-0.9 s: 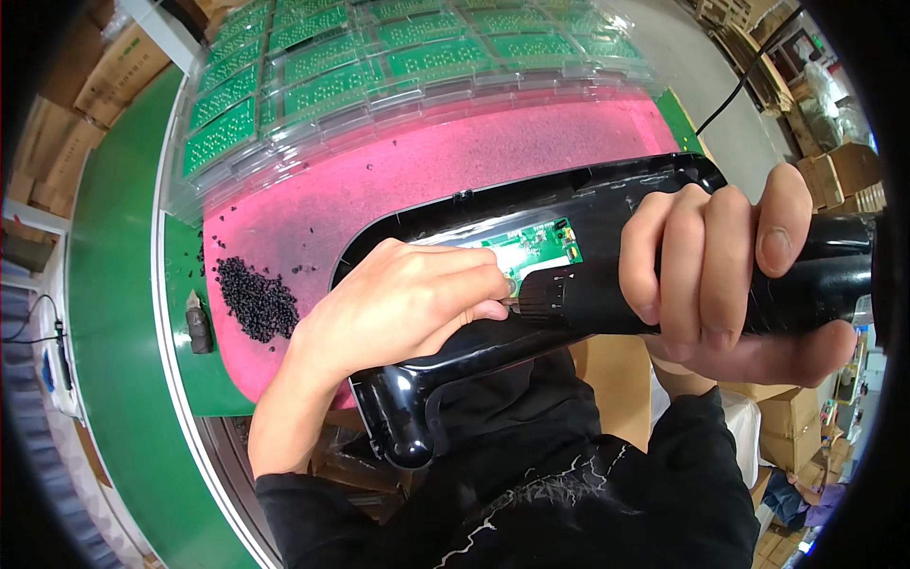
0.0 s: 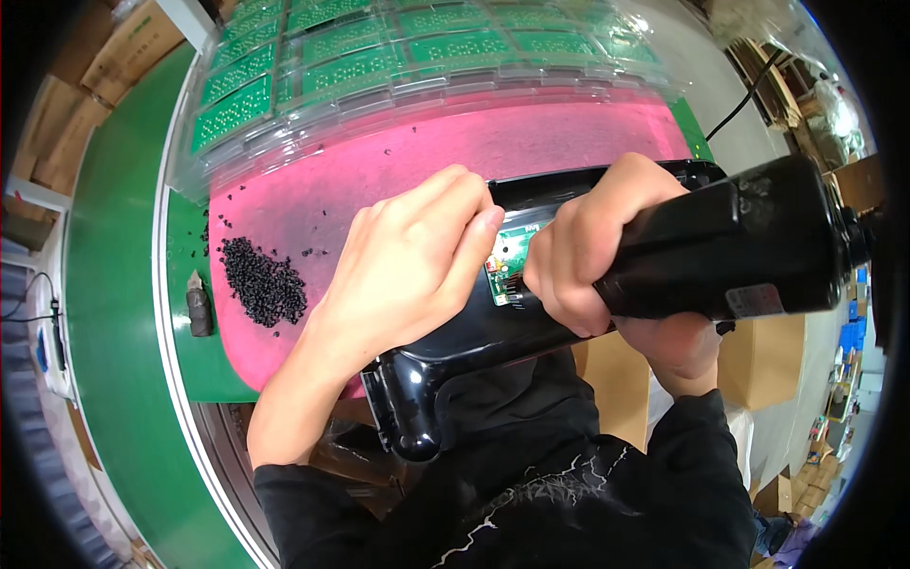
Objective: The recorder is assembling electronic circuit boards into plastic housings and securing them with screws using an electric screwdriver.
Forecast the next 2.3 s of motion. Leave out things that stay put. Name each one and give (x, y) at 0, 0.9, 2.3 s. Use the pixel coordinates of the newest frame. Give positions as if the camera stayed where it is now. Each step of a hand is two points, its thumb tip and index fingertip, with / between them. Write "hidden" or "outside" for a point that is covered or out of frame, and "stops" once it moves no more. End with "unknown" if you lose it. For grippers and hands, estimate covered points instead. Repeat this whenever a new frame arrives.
black electric screwdriver: (690, 253) (768, 283) (706, 133)
left hand: (495, 212)/(467, 232) (526, 322)/(536, 247) (404, 233)/(411, 206)
right hand: (705, 379)/(590, 243) (837, 367)/(777, 227) (721, 111)/(711, 108)

